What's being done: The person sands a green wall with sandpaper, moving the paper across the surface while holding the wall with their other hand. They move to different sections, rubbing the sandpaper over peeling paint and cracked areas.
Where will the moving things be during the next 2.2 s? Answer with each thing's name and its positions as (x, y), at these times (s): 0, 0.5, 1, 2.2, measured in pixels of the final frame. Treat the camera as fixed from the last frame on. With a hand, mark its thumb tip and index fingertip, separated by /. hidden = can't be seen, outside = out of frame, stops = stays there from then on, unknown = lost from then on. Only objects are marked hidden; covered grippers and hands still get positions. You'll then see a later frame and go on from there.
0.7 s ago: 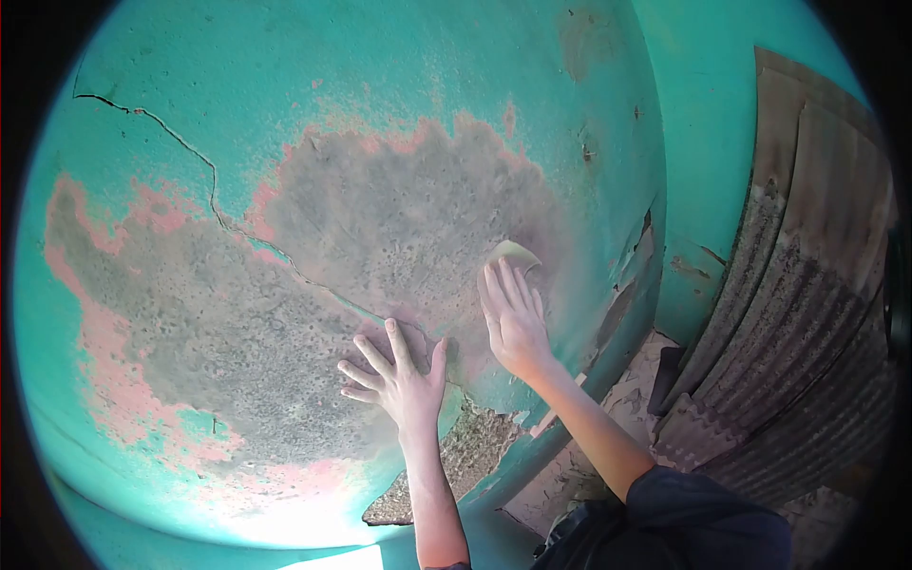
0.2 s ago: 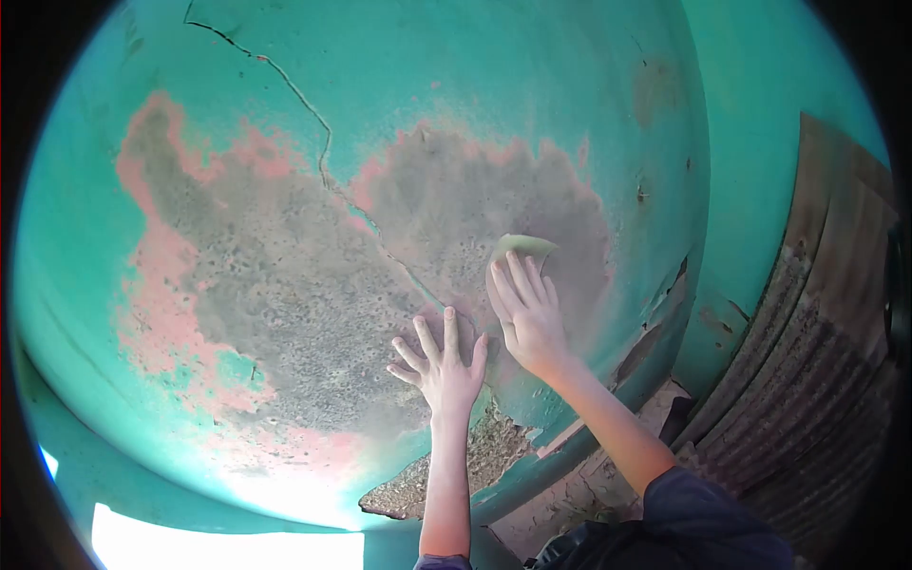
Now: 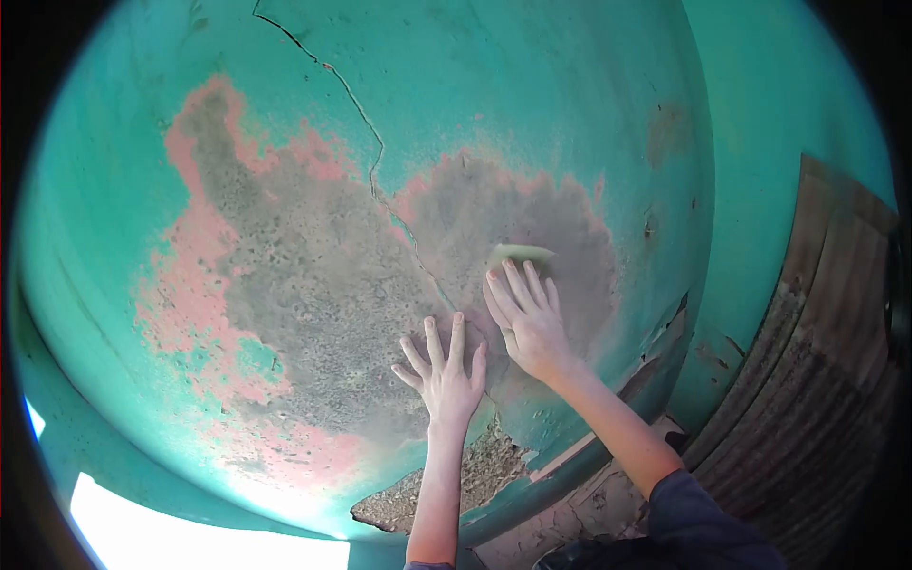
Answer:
pale green sandpaper sheet: (519, 264) (457, 169) (451, 216) (434, 195)
left hand: (482, 352)/(454, 317) (450, 316)/(408, 268) (455, 325)/(412, 269) (457, 327)/(411, 271)
right hand: (507, 320)/(493, 274) (448, 248)/(428, 195) (444, 276)/(421, 229) (429, 268)/(407, 218)

